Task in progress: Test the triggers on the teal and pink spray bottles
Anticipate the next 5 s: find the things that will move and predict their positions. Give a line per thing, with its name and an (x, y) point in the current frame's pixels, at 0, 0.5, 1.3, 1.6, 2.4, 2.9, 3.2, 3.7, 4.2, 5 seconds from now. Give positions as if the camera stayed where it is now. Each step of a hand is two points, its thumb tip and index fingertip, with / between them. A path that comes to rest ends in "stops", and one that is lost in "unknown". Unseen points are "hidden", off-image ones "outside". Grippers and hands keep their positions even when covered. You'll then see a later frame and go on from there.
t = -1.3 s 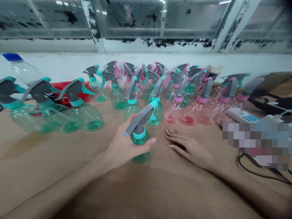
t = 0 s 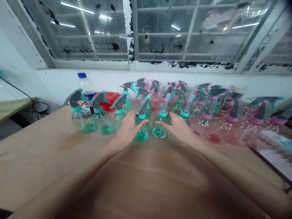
teal spray bottle with grey trigger head: (142, 122) (142, 118) (143, 119) (141, 118) (141, 115) stops
teal spray bottle with grey trigger head: (162, 119) (161, 125) (164, 130) (164, 130) (162, 143) (163, 139) (165, 135) (167, 135) stops
left hand: (147, 119)/(142, 114) (147, 115)/(143, 109) (146, 123)/(138, 111) (144, 122)/(138, 110) (176, 132)/(171, 121) (171, 130)/(176, 120) (173, 127)/(178, 119) (173, 128)/(180, 118) (174, 129)/(181, 118) (173, 129)/(178, 126)
right hand: (158, 121)/(163, 118) (157, 127)/(164, 123) (161, 134)/(166, 120) (161, 134)/(166, 121) (155, 160)/(160, 137) (184, 160)/(179, 145) (188, 159)/(182, 149) (188, 158)/(182, 149) stops

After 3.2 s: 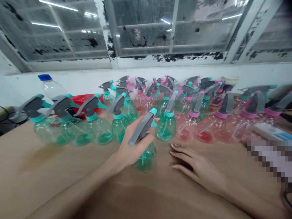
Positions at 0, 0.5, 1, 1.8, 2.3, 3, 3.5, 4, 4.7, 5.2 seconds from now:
left hand: (152, 134)/(158, 124) (152, 135)/(160, 122) (153, 137)/(161, 122) (151, 138)/(157, 134) (151, 143)/(164, 126) (153, 141)/(162, 123) (157, 136)/(160, 130) (156, 134)/(160, 126) (155, 138)/(160, 125) (152, 140)/(162, 131)

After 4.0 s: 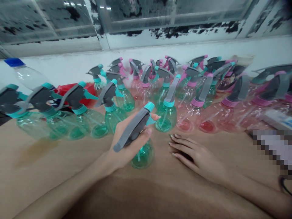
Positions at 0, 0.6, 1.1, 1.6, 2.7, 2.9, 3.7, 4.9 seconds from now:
left hand: (152, 129)/(157, 118) (152, 133)/(157, 117) (148, 136)/(159, 126) (146, 137)/(158, 123) (149, 136)/(159, 119) (146, 135)/(154, 124) (149, 134)/(159, 121) (147, 132)/(157, 121)

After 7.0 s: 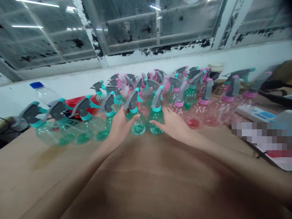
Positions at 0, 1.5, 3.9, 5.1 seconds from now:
teal spray bottle with grey trigger head: (136, 115) (153, 112) stops
teal spray bottle with grey trigger head: (156, 114) (132, 157) (132, 143) (131, 143)
left hand: (139, 114)/(133, 109) (130, 159)/(130, 129) (138, 136)/(145, 126) (136, 138)/(145, 131)
right hand: (152, 120)/(159, 113) (124, 179)/(135, 145) (169, 158)/(164, 148) (168, 157)/(165, 143)

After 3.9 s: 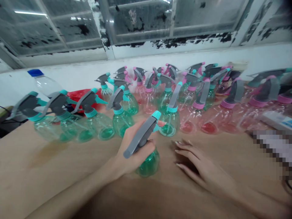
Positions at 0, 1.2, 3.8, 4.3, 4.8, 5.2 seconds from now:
teal spray bottle with grey trigger head: (147, 149) (146, 147) (146, 146) (145, 143) stops
left hand: (154, 141)/(163, 129) (152, 144)/(162, 135) (150, 146)/(164, 129) (149, 140)/(159, 125) (148, 139)/(156, 123) (150, 138)/(157, 123)
right hand: (182, 165)/(176, 153) (180, 164)/(176, 147) stops

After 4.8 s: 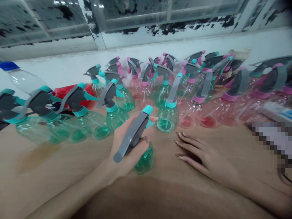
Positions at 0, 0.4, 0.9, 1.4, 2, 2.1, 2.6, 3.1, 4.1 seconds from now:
teal spray bottle with grey trigger head: (142, 144) (142, 144) (142, 144) (142, 144) (142, 144) (142, 144) (141, 148) (144, 129) (145, 111)
left hand: (145, 139)/(154, 121) (148, 138)/(155, 120) (147, 139)/(155, 122) (147, 138)/(153, 127) (147, 134)/(153, 120) (148, 134)/(153, 121) (161, 138)/(141, 108) (130, 154)/(120, 135) (150, 154)/(155, 147)
right hand: (183, 157)/(176, 143) (183, 157)/(176, 143) (183, 157)/(177, 143) (183, 158)/(176, 143) (183, 158)/(177, 144) (183, 159)/(178, 146) (145, 181)/(154, 138) (142, 145)/(151, 124) (166, 135)/(166, 122)

